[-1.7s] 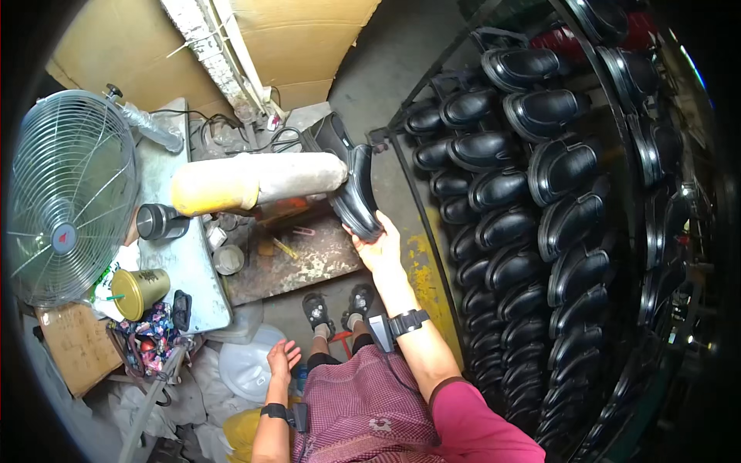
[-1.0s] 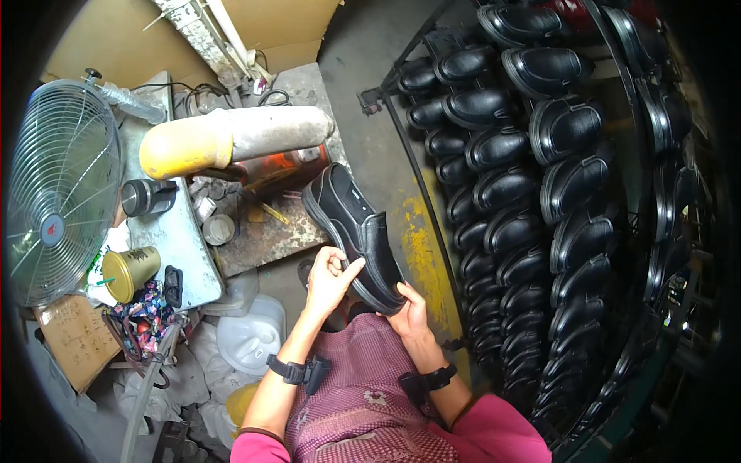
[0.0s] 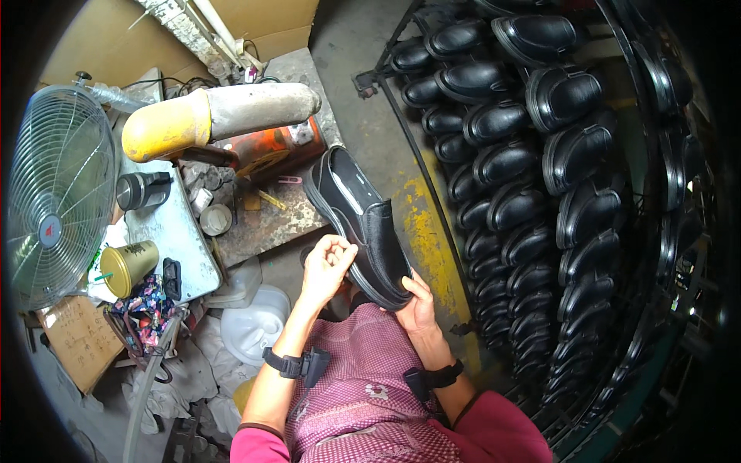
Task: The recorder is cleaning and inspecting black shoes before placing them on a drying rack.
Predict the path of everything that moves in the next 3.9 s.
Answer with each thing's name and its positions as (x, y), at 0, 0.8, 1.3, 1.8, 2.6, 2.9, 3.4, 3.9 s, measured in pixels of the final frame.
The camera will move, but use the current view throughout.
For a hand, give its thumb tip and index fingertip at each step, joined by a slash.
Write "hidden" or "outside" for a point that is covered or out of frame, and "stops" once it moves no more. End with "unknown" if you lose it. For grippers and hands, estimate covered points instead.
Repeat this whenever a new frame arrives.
black leather slip-on shoe: (361, 228) (365, 228) (370, 227) (373, 227) (375, 228) (382, 227) (390, 229) (395, 229)
left hand: (357, 250)/(349, 247) (359, 250)/(353, 250) (366, 250)/(355, 248) (369, 248)/(356, 248) (369, 250)/(359, 247) (372, 249)/(370, 242) (378, 253)/(375, 248) (383, 252)/(381, 248)
right hand: (405, 280)/(394, 260) (407, 281)/(397, 260) (411, 281)/(401, 259) (414, 282)/(402, 259) (415, 283)/(406, 261) (417, 282)/(411, 261) (420, 286)/(427, 257) (431, 288)/(420, 267)

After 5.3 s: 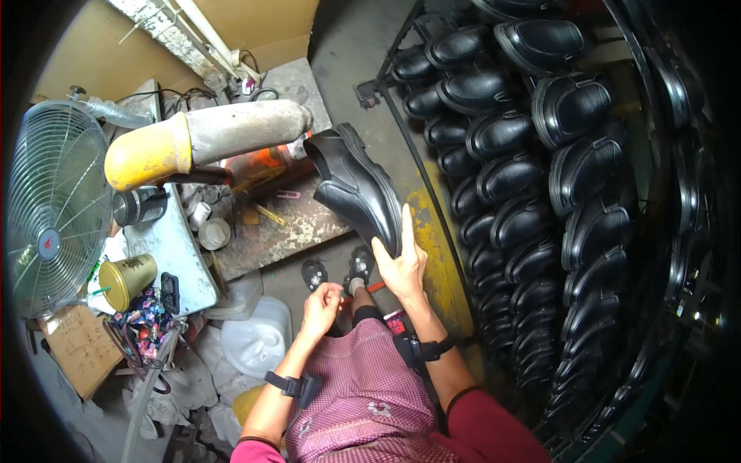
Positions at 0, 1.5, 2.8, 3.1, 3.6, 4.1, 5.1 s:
black leather slip-on shoe: (357, 188) (331, 163) (366, 211) (384, 292) (359, 364) (330, 361) (302, 365)
left hand: (338, 291)/(341, 289) (314, 294)/(318, 291) (319, 284)/(322, 281) (377, 321)/(364, 277) (343, 355)/(360, 341) (321, 353)/(332, 334) (288, 354)/(303, 341)
right hand: (379, 243)/(409, 208) (372, 190)/(366, 164) (416, 252)/(407, 255) (449, 317)/(434, 296) (410, 356)/(444, 320) (353, 353)/(373, 317) (320, 356)/(324, 319)

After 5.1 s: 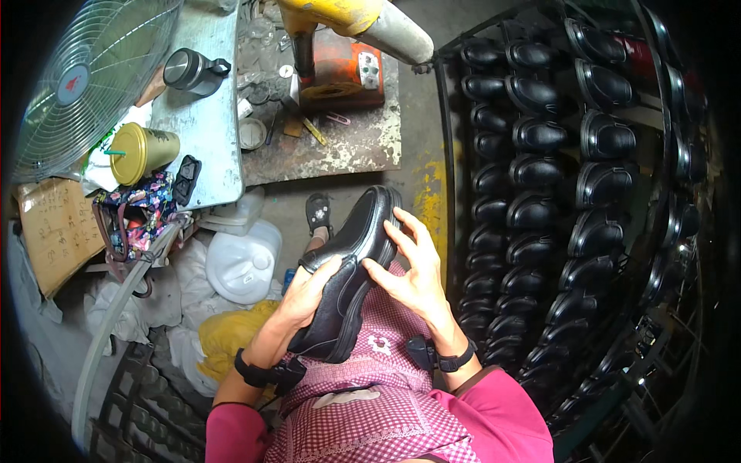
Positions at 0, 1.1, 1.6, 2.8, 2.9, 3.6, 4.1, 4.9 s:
black leather slip-on shoe: (347, 272) (296, 243) (312, 258) (399, 279) (401, 279) (460, 266) (538, 297) (646, 311)
black leather slip-on shoe: hidden hidden hidden hidden hidden hidden (641, 393) (640, 378)
small hammer with yellowish handle: (311, 128) (306, 127) (344, 222) (438, 276) (440, 273) (575, 324) (549, 370) (613, 371)
left hand: (336, 257)/(351, 248) (278, 244)/(292, 241) (294, 254)/(308, 253) (389, 268)/(393, 257) (391, 268)/(394, 257) (432, 254)/(435, 253) (543, 397)/(549, 385) (450, 270)/(454, 265)
right hand: (372, 264)/(390, 226) (313, 150)/(321, 126) (369, 242)/(364, 222) (432, 322)/(440, 305) (434, 317)/(442, 300) (544, 325)/(543, 320) (498, 373)/(519, 345) (614, 352)/(605, 353)

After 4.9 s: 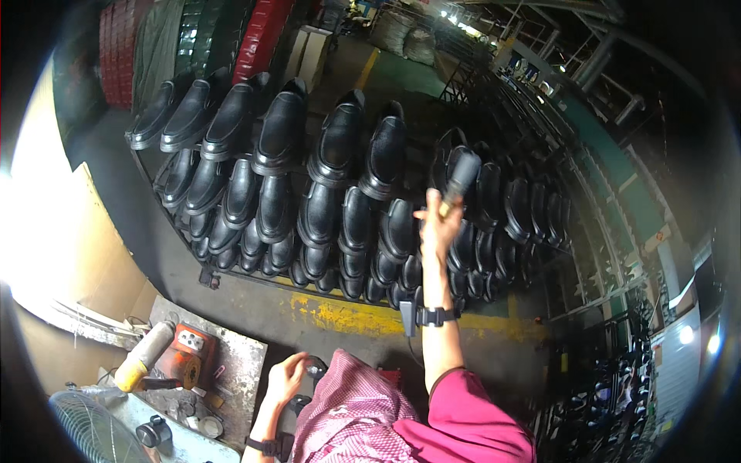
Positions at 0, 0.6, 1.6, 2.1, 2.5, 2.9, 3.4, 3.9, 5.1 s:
black leather slip-on shoe: (448, 162) (462, 193) (209, 337) (210, 330) (205, 328) (194, 330) (185, 327) (181, 322) (287, 331)
small hammer with yellowish handle: (453, 192) (482, 265) (255, 314) (261, 320) (248, 306) (231, 305) (217, 303) (209, 320) (349, 308)
left hand: (300, 363)/(303, 356) (271, 404)/(276, 401) (301, 441)/(304, 437) (298, 435)/(299, 431) stops
right hand: (430, 193)/(442, 195) (465, 256)/(457, 250) (247, 335)/(252, 326) (253, 338)/(254, 316) (239, 323)/(249, 326) (224, 322)/(234, 327) (213, 322)/(221, 323) (213, 330)/(209, 305) (338, 331)/(334, 330)

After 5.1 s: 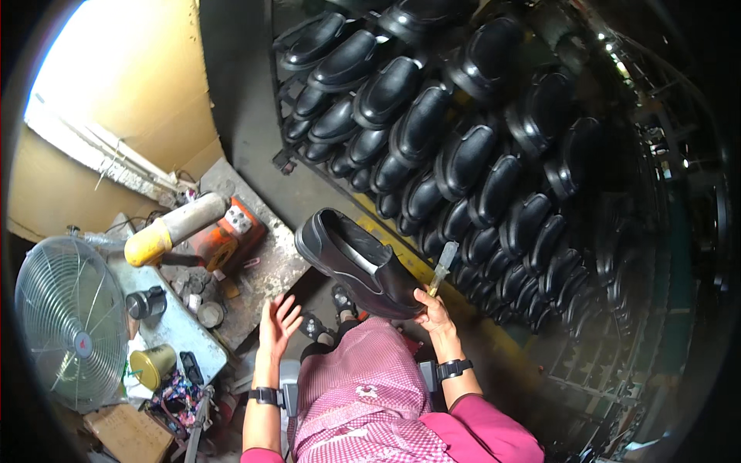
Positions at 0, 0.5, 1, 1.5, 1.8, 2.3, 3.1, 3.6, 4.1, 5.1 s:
black leather slip-on shoe: (361, 264) (299, 271) (261, 218) (251, 213) (262, 221) (344, 285) (591, 193) (591, 193) hidden hidden
black leather slip-on shoe: hidden hidden hidden hidden hidden hidden (629, 240) (611, 255) (292, 311) (285, 316)
small hammer with yellowish handle: (440, 273) (408, 265) (395, 276) (390, 265) (389, 264) (420, 278) (627, 281) (587, 323) (350, 302) (242, 285)
left hand: (267, 301)/(284, 295) (245, 276)/(274, 270) (218, 245)/(242, 233) (208, 244)/(229, 231) (218, 249)/(242, 237) (261, 250)/(294, 248) (294, 298)/(309, 300) (293, 308)/(305, 306) (321, 330)/(312, 325) (308, 331)/(296, 331)
right hand: (417, 292)/(409, 287) (393, 274)/(386, 273) (386, 290)/(382, 289) (381, 282)/(378, 279) (378, 278)/(375, 276) (404, 303)/(397, 279) (612, 254)/(602, 259) (572, 306)/(565, 296) (343, 327)/(342, 307) (313, 307)/(313, 308)

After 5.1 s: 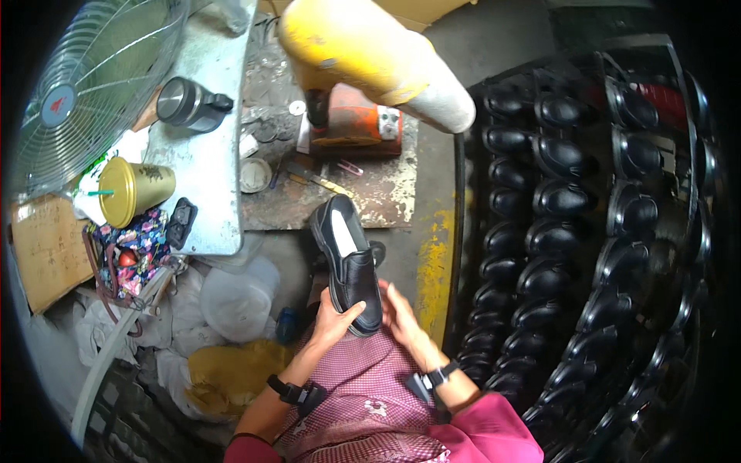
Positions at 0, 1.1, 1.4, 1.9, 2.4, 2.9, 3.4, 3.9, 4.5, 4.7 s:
black leather slip-on shoe: (348, 264) (454, 153) (455, 149) (454, 139) (457, 133) (466, 141) (453, 211) (450, 317) (441, 207) (445, 173)
left hand: (362, 305)/(343, 287) (325, 279)/(330, 275) (320, 279)/(327, 274) (316, 276)/(322, 273) (312, 277)/(318, 273) (309, 275)/(315, 271) (313, 273)/(319, 269) (392, 260)/(414, 264) (372, 169)/(400, 181) (371, 142)/(400, 150)
right hand: (387, 285)/(378, 277) (467, 203)/(459, 191) (468, 200)/(459, 186) (472, 181)/(458, 177) (471, 177)/(457, 172) (454, 190)/(500, 179) (479, 258)/(485, 237) (480, 353)/(469, 322) (504, 235)/(496, 219) (513, 195)/(503, 183)

